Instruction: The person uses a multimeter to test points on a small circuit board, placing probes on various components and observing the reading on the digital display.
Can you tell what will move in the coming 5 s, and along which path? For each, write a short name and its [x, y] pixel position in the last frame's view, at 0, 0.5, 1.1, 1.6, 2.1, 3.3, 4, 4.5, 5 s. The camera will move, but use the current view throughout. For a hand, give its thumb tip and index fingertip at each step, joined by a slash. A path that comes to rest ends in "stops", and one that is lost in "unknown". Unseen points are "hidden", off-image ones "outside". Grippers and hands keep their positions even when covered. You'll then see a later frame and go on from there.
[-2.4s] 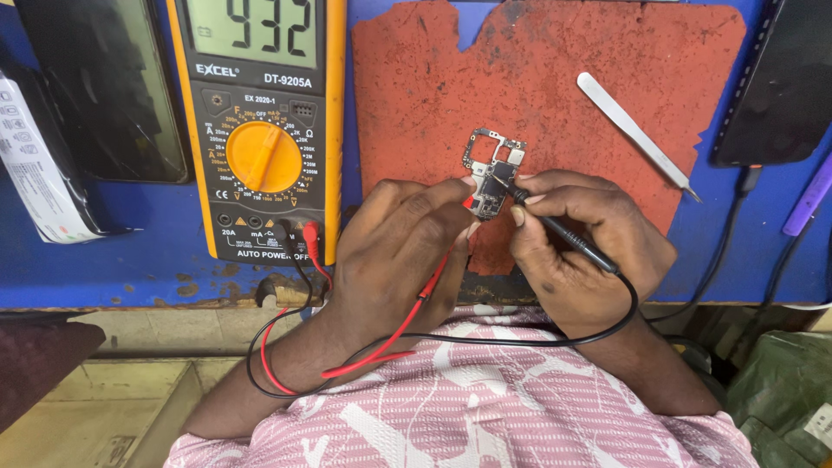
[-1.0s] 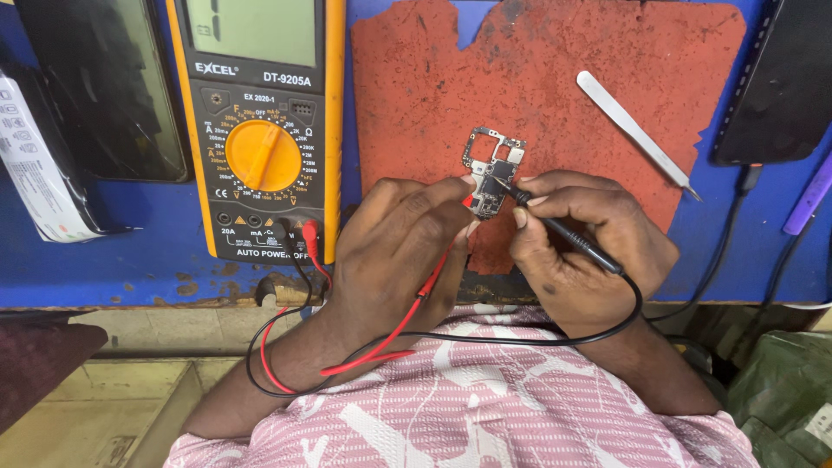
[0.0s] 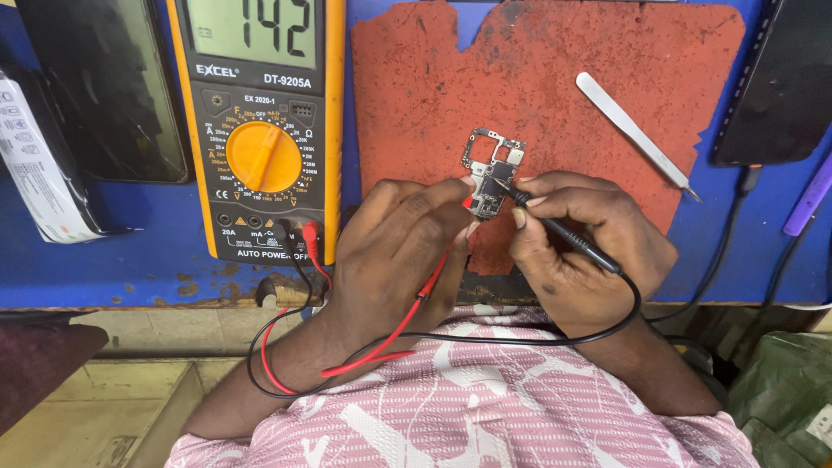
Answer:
black multimeter probe: [563, 233] [563, 233] [562, 233] [554, 243] stops
right hand: [518, 211]/[548, 201] [518, 210]/[547, 201] [517, 211]/[546, 200] [511, 230]/[536, 214] [504, 228]/[532, 216] [503, 223]/[530, 218] [507, 228]/[532, 215] stops

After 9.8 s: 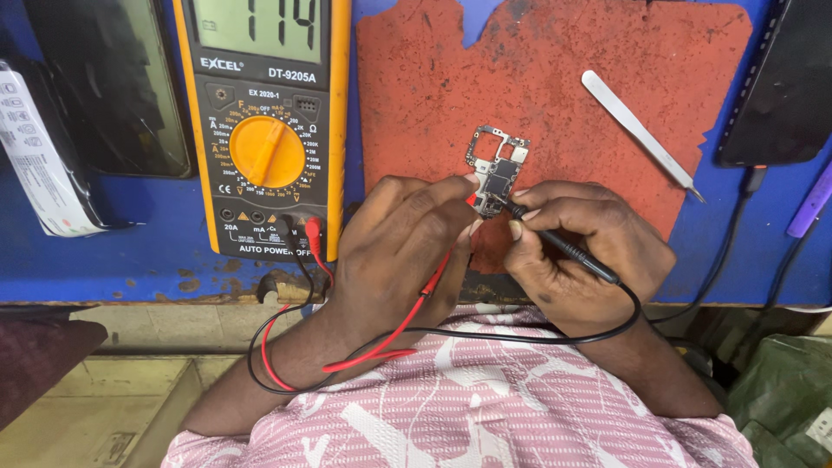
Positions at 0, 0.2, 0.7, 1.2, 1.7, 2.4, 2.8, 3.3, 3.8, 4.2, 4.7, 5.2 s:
black multimeter probe: [556, 241] [555, 241] [573, 253] [550, 253] [550, 253] [550, 252] [551, 252] [544, 255] stops
right hand: [510, 226]/[544, 215] [511, 227]/[545, 215] [534, 230]/[560, 220] [511, 231]/[547, 229] [509, 229]/[545, 229] [507, 231]/[544, 230] [507, 233]/[550, 229] [499, 231]/[546, 232] stops

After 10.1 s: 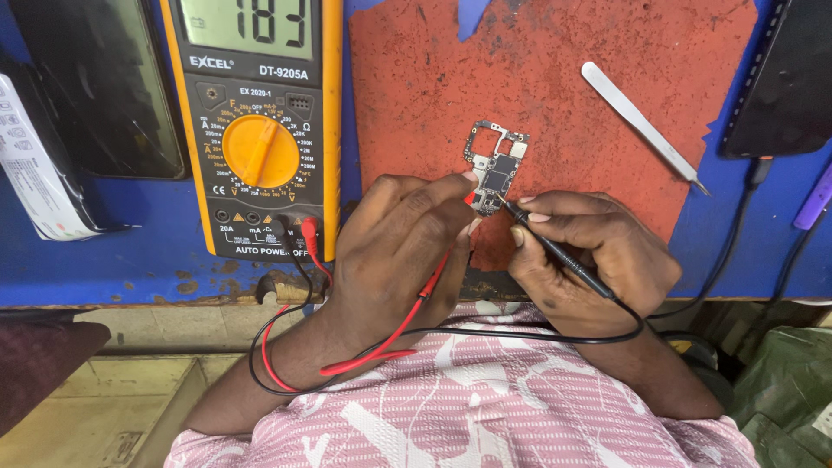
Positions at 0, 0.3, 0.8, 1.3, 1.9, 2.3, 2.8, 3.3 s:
black multimeter probe: [555, 248] [555, 248] [564, 251] [561, 249] [560, 248] [559, 248] [560, 249] [586, 242]
right hand: [510, 224]/[549, 224] [509, 224]/[544, 222] [515, 226]/[555, 221] [513, 226]/[550, 222] [514, 223]/[552, 221] [514, 225]/[549, 223] [511, 225]/[549, 222] [544, 211]/[576, 201]

